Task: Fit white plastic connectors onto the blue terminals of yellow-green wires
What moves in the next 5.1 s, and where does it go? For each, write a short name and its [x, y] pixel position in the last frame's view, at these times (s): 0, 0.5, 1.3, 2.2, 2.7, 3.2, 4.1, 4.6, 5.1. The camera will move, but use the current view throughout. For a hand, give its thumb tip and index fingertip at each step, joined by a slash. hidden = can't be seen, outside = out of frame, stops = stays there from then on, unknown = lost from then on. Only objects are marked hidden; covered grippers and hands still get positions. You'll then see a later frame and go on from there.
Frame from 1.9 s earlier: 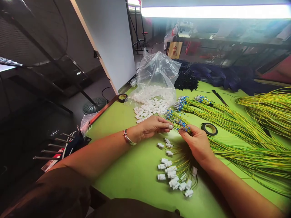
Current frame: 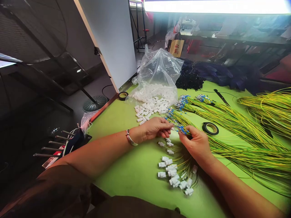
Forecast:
white plastic connector: hidden hidden hidden hidden [163, 119] [173, 126] [175, 135] [176, 157] [176, 154]
left hand: [176, 126]/[171, 129] [172, 132]/[171, 132] [173, 132]/[171, 132] [148, 119]/[150, 121] [161, 120]/[164, 121] [177, 127]/[175, 126] [180, 133]/[174, 135] [178, 157]/[180, 156] [148, 116]/[153, 116]

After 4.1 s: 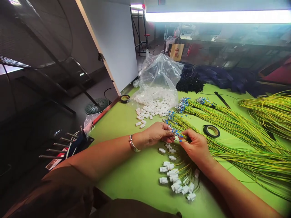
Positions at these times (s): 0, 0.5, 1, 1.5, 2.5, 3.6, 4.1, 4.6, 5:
white plastic connector: [176, 137] [177, 159] [177, 157] [177, 157] [177, 157] [177, 157] [177, 157] [177, 157] hidden
white plastic connector: hidden hidden hidden hidden [174, 129] [172, 131] [172, 131] [170, 133] [178, 165]
left hand: [181, 136]/[175, 137] [179, 160]/[181, 159] [149, 118]/[154, 118] [158, 120]/[160, 119] [178, 129]/[174, 129] [180, 133]/[174, 132] [178, 130]/[173, 130] [179, 134]/[174, 132] [179, 164]/[181, 164]
right hand: [181, 138]/[181, 141] [182, 131]/[183, 134] [182, 133]/[183, 134] [181, 133]/[181, 134] [183, 137]/[184, 138] [181, 139]/[182, 140] [181, 137]/[180, 138] [179, 139]/[178, 138] [183, 131]/[182, 130]

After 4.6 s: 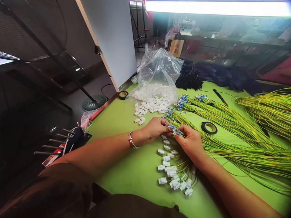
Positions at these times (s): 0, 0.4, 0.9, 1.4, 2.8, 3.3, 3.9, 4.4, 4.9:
white plastic connector: [169, 129] [179, 160] [178, 157] stops
white plastic connector: hidden hidden hidden [169, 124] [174, 130] [172, 131] [170, 159] hidden hidden
left hand: [177, 131]/[173, 129] [177, 159]/[179, 159] [144, 121]/[145, 123] [170, 127]/[172, 123] [178, 131]/[173, 130] [179, 132]/[173, 130] [169, 158]/[170, 156] [144, 117]/[147, 119] [154, 116]/[158, 117]
right hand: [177, 135]/[176, 135] [181, 127]/[180, 126] [179, 131]/[179, 133] [179, 129]/[181, 135] [176, 131]/[178, 136] [175, 132]/[177, 137] [178, 130]/[178, 134] [180, 132]/[180, 134] [178, 131]/[177, 133]

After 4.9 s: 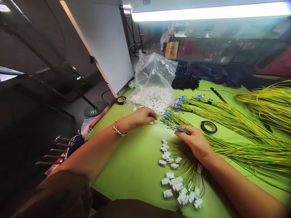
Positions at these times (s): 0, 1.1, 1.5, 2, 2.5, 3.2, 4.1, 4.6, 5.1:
bunch of yellow-green wires with blue terminals: [207, 144] [206, 144] [207, 144] [206, 144] [207, 144] [207, 144] [206, 144] [200, 143] [206, 145]
white plastic connector: [157, 118] [168, 128] [168, 129] [169, 131] [170, 133] [171, 132] [168, 139] [160, 140] [160, 140]
left hand: [152, 119]/[156, 119] [170, 132]/[170, 129] [169, 131]/[170, 128] [170, 134]/[170, 130] [172, 136]/[171, 133] [172, 135]/[171, 133] [168, 144]/[170, 142] [142, 124]/[141, 124] [147, 126]/[149, 128]
right hand: [176, 132]/[176, 135] [177, 133]/[178, 138] [177, 134]/[178, 139] [176, 134]/[178, 140] [172, 138]/[174, 142] [171, 137]/[172, 140] [174, 133]/[177, 140] [173, 134]/[179, 140] [173, 134]/[173, 137]

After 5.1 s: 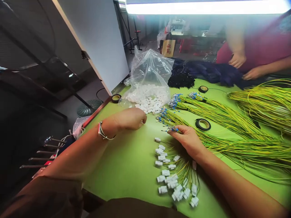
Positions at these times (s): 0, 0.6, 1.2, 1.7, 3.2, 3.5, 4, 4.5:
white plastic connector: [144, 122] [163, 127] [166, 128] [165, 133] hidden hidden hidden hidden
white plastic connector: hidden hidden hidden hidden hidden [155, 113] [163, 122] [165, 125]
left hand: [143, 124]/[146, 126] [167, 123]/[163, 126] [169, 128]/[167, 130] [170, 129]/[165, 133] [153, 113]/[155, 110] [155, 115]/[156, 114] [165, 124]/[167, 121] [167, 127]/[169, 123]
right hand: [169, 131]/[169, 135] [172, 130]/[175, 136] [172, 132]/[172, 136] [169, 136]/[168, 139] [171, 131]/[172, 133] [172, 130]/[176, 137] [175, 131]/[176, 134] [173, 132]/[172, 135]

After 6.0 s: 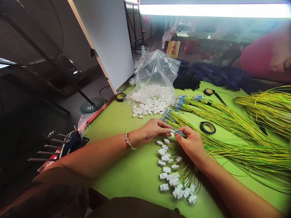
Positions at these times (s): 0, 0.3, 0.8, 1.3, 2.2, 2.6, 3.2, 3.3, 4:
white plastic connector: [172, 131] [171, 132] [167, 148] hidden hidden hidden hidden hidden hidden
white plastic connector: hidden hidden hidden hidden [172, 129] [172, 129] [170, 130] [173, 134] [167, 141]
left hand: [174, 132]/[172, 129] [174, 134]/[172, 131] [166, 143]/[169, 146] [153, 115]/[154, 115] [174, 130]/[173, 127] [175, 131]/[172, 128] [174, 133]/[170, 130] [172, 138]/[171, 136] [155, 115]/[156, 116]

